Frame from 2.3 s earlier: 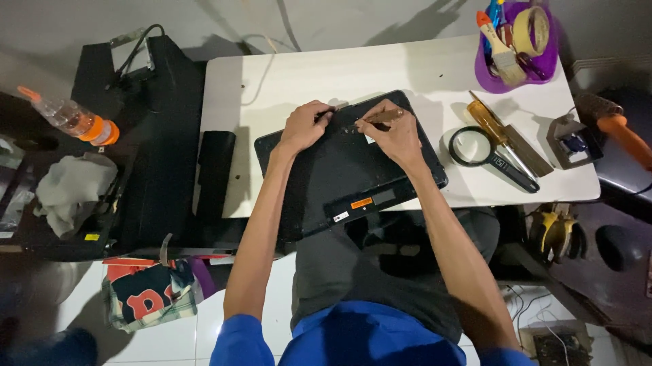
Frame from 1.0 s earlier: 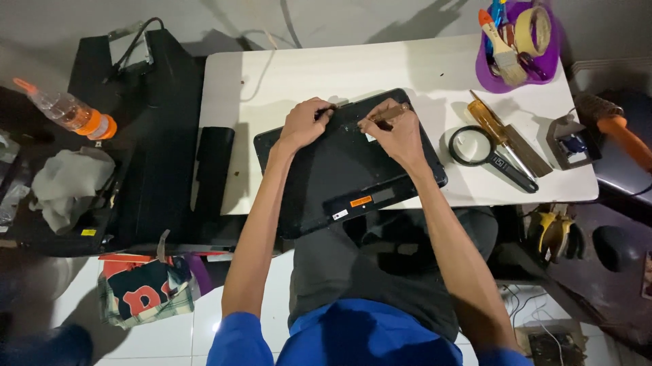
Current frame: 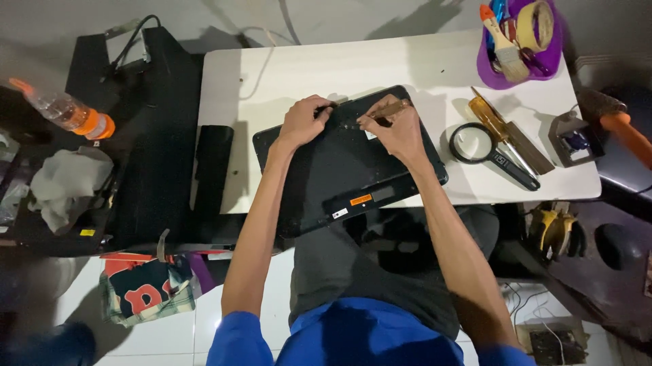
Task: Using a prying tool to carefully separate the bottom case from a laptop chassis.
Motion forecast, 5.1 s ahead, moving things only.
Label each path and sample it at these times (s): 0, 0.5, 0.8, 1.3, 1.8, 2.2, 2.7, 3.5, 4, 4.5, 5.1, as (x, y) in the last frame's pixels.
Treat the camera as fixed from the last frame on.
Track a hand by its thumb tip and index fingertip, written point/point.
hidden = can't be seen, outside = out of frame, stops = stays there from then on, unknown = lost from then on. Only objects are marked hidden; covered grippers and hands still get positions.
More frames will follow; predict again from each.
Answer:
slim gold metal prying tool: (387, 111) (386, 111) (388, 110) (385, 111) (387, 109) (386, 110) (386, 111) (387, 110) (387, 109) (400, 102) (398, 104)
left hand: (330, 110)/(335, 106) (329, 109)/(335, 105) (330, 108)/(335, 105) (330, 108)/(335, 105) (328, 109)/(334, 104) (330, 109)/(334, 105) (330, 109)/(335, 105) (330, 108)/(335, 105) (330, 109)/(335, 105) (354, 125)/(334, 107) (349, 123)/(336, 109)
right hand: (358, 119)/(366, 117) (359, 117)/(363, 119) (361, 117)/(366, 118) (357, 116)/(364, 120) (358, 115)/(364, 123) (358, 118)/(364, 119) (358, 118)/(363, 116) (358, 115)/(364, 119) (359, 114)/(366, 121) (379, 102)/(386, 100) (376, 103)/(381, 102)

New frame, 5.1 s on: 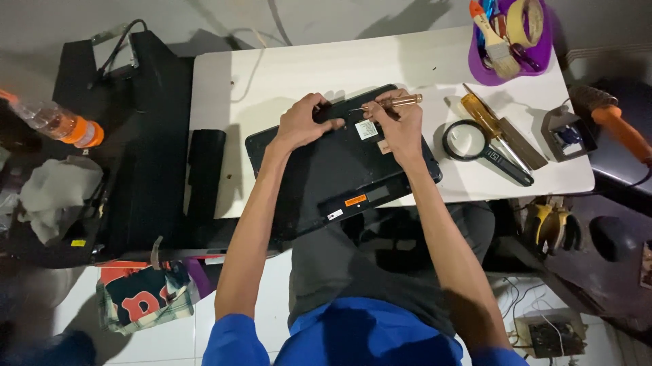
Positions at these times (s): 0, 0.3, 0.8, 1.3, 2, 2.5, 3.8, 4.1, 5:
left hand: (342, 122)/(329, 109) (330, 107)/(329, 106) (334, 111)/(327, 107) (336, 108)/(327, 106) (343, 114)/(327, 108) (343, 115)/(329, 107) stops

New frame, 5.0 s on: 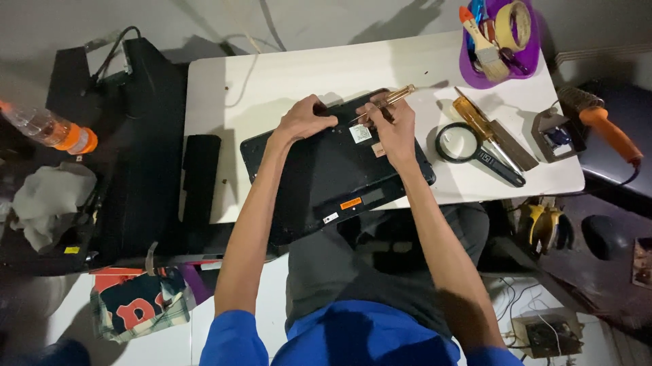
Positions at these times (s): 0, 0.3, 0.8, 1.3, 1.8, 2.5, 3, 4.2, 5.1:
left hand: (341, 122)/(323, 113) (339, 124)/(322, 112) (342, 124)/(323, 111) (334, 134)/(323, 111) (334, 120)/(322, 110) (332, 128)/(318, 108) (332, 131)/(320, 110) stops

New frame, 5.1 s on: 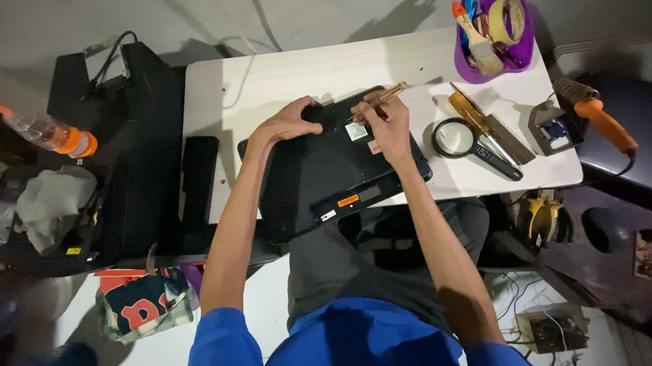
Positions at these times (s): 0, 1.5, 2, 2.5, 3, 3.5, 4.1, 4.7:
left hand: (326, 132)/(317, 110) (327, 127)/(315, 111) (327, 118)/(319, 109) (322, 109)/(315, 112) (326, 114)/(316, 112) (323, 108)/(320, 111) (328, 114)/(320, 109) (342, 122)/(325, 110)

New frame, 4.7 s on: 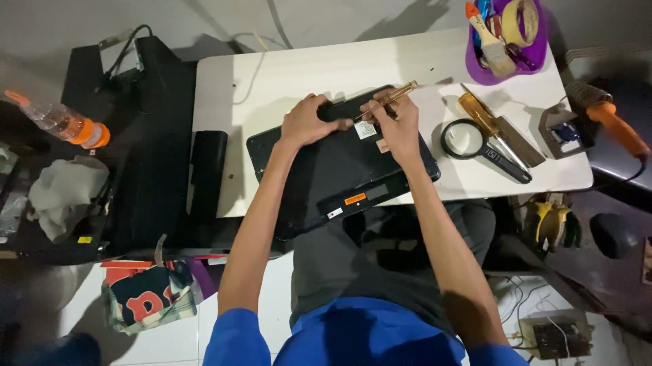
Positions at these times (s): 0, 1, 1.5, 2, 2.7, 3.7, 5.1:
left hand: (349, 121)/(332, 109) (346, 127)/(331, 110) (348, 125)/(329, 111) (346, 130)/(331, 112) (348, 126)/(329, 106) (347, 126)/(328, 107) (336, 108)/(331, 106)

